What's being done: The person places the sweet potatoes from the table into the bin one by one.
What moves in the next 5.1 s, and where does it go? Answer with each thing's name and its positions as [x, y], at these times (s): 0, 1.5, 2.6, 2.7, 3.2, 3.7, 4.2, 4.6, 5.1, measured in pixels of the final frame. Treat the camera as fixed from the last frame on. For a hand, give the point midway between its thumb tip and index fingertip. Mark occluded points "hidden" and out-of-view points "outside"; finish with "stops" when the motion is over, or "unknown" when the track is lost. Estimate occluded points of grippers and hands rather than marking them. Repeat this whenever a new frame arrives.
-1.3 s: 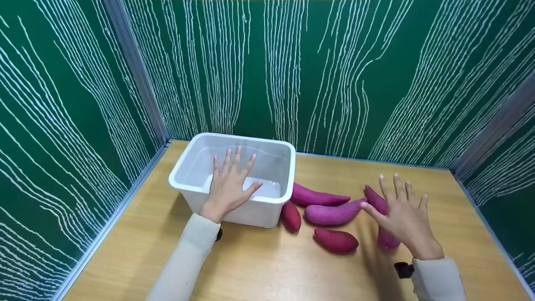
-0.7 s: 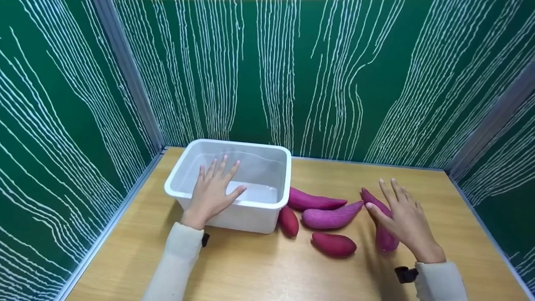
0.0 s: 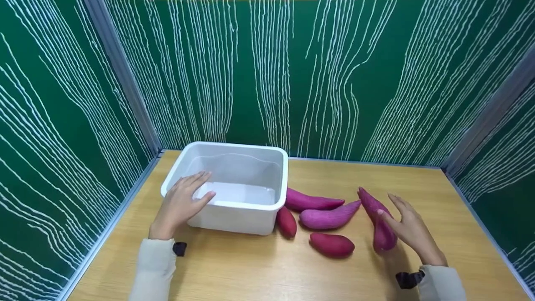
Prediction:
left hand: [224, 181] [213, 199] stops
right hand: [394, 201] [403, 214] stops

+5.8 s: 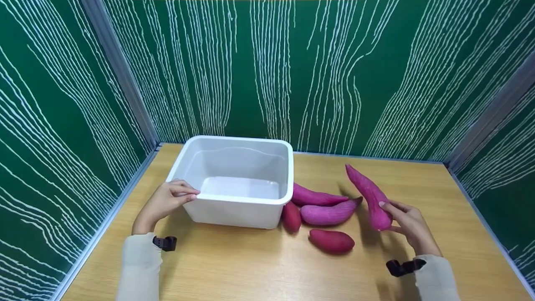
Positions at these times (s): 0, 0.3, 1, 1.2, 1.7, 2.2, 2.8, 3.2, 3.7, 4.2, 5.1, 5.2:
long magenta sweet potato: [370, 196] [368, 193] [363, 185] [361, 182] [355, 176] [346, 171] [338, 167] [330, 162] [318, 158] [306, 157] [281, 157] [280, 157]
right hand: [395, 200] [393, 195] [386, 187] [385, 185] [379, 178] [371, 172] [362, 168] [353, 165] [340, 160] [328, 160] [303, 160] [302, 159]

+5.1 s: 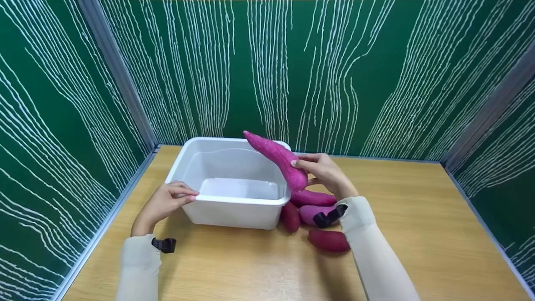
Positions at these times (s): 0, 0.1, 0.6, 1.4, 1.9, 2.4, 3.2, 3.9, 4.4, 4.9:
long magenta sweet potato: [280, 157] [278, 157] [275, 156] [267, 156] [264, 157] [263, 158] [236, 195] stops
right hand: [302, 160] [301, 159] [296, 158] [289, 159] [286, 160] [285, 160] [287, 162] [291, 161] [302, 163] [318, 169]

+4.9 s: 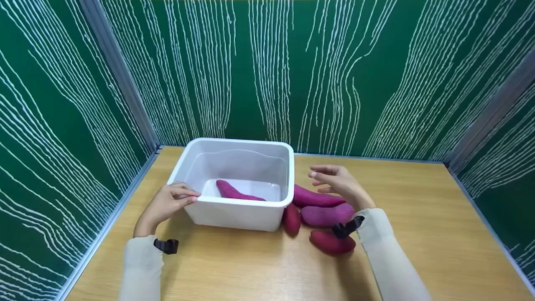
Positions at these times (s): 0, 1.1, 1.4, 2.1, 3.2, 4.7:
right hand: [321, 170] [340, 211] [344, 220] [347, 231] [346, 236] [344, 229]

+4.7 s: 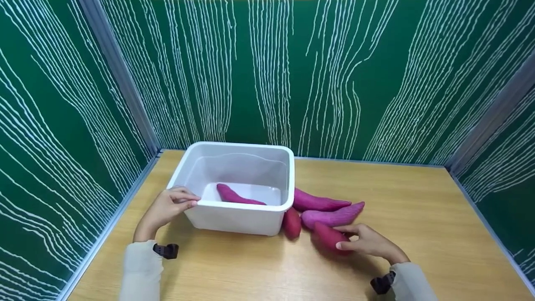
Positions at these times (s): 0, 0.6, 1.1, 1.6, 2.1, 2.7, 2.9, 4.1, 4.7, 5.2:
short dark red sweet potato: [332, 238] [331, 229] [330, 222] [328, 216] [325, 209] [322, 201] [320, 199] [310, 188] [299, 183] [292, 179]
right hand: [344, 234] [344, 225] [343, 218] [341, 211] [339, 206] [336, 199] [334, 197] [324, 185] [313, 180] [304, 177]

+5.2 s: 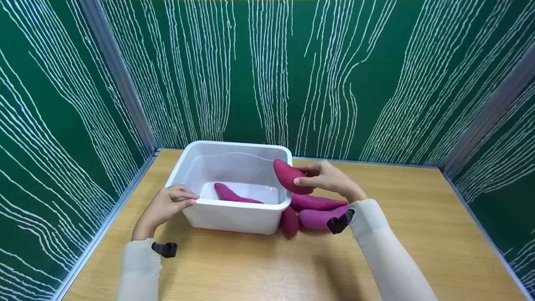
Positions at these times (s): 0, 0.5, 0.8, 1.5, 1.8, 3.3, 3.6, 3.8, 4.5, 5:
short dark red sweet potato: [292, 177] [283, 175] [279, 174] [274, 173] [273, 199] stops
right hand: [303, 176] [294, 173] [290, 173] [285, 171] [286, 169] [311, 181] [319, 188] [322, 191] [331, 206] [332, 213]

